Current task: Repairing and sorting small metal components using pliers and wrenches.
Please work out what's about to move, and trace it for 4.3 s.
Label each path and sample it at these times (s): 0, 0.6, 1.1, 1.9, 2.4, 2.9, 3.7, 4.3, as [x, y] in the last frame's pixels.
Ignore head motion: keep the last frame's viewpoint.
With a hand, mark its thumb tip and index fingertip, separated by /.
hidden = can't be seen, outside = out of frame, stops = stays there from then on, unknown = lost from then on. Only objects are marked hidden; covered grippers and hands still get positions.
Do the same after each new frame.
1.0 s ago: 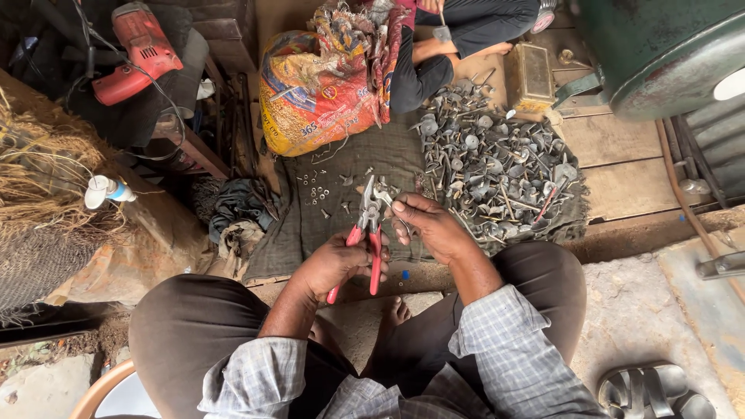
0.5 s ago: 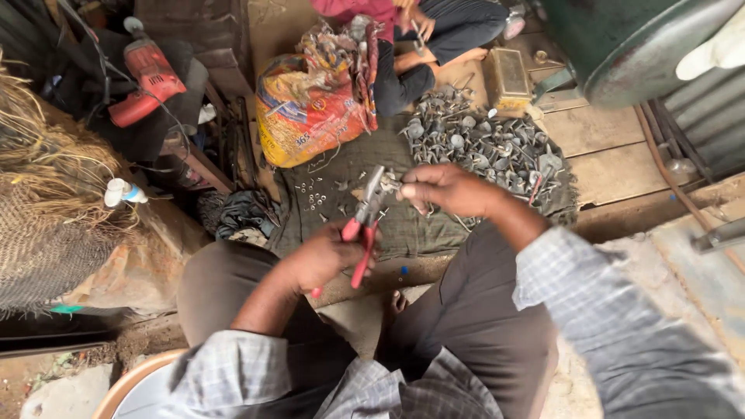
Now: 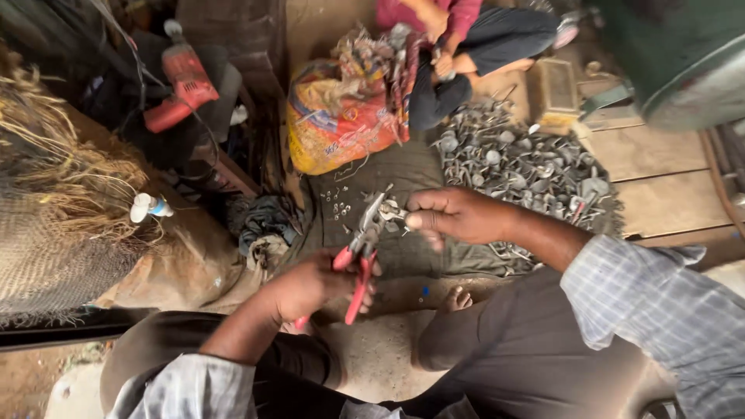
red-handled pliers: [362, 243] [362, 245] [362, 262] [350, 253] [303, 240] [319, 264] [317, 276] [323, 279]
small steel wrench: [400, 214] [389, 204] [396, 212] [362, 232] [413, 206] [369, 297] [396, 247] [373, 248]
left hand: [361, 284]/[374, 277] [363, 270]/[374, 261] [353, 284]/[363, 277] [354, 262]/[345, 264] [313, 253]/[314, 264] [324, 262]/[325, 271] [322, 273]/[325, 282] [332, 278]/[333, 282]
right hand: [410, 220]/[421, 229] [393, 213]/[408, 213] [402, 226]/[413, 214] [384, 239]/[387, 241] [403, 222]/[412, 227] [368, 305]/[373, 303] [389, 252]/[388, 250] [365, 255]/[368, 252]

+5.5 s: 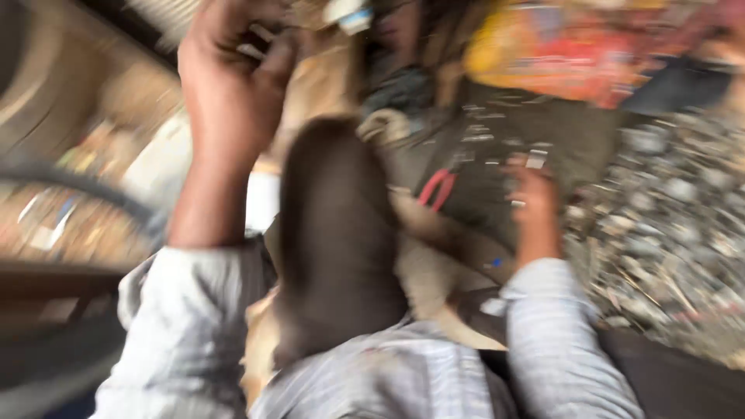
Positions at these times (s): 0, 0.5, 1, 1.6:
small steel wrench: [533, 165] [533, 166] [525, 161] [497, 168]
small metal valve part: [254, 44] hidden hidden [187, 183]
left hand: [295, 58]/[283, 46] [237, 228]/[239, 230] [237, 232]/[231, 231] [180, 181]/[194, 176]
right hand: [516, 169]/[514, 165] [516, 165]/[516, 167] [507, 162]/[508, 165] [484, 172]/[487, 174]

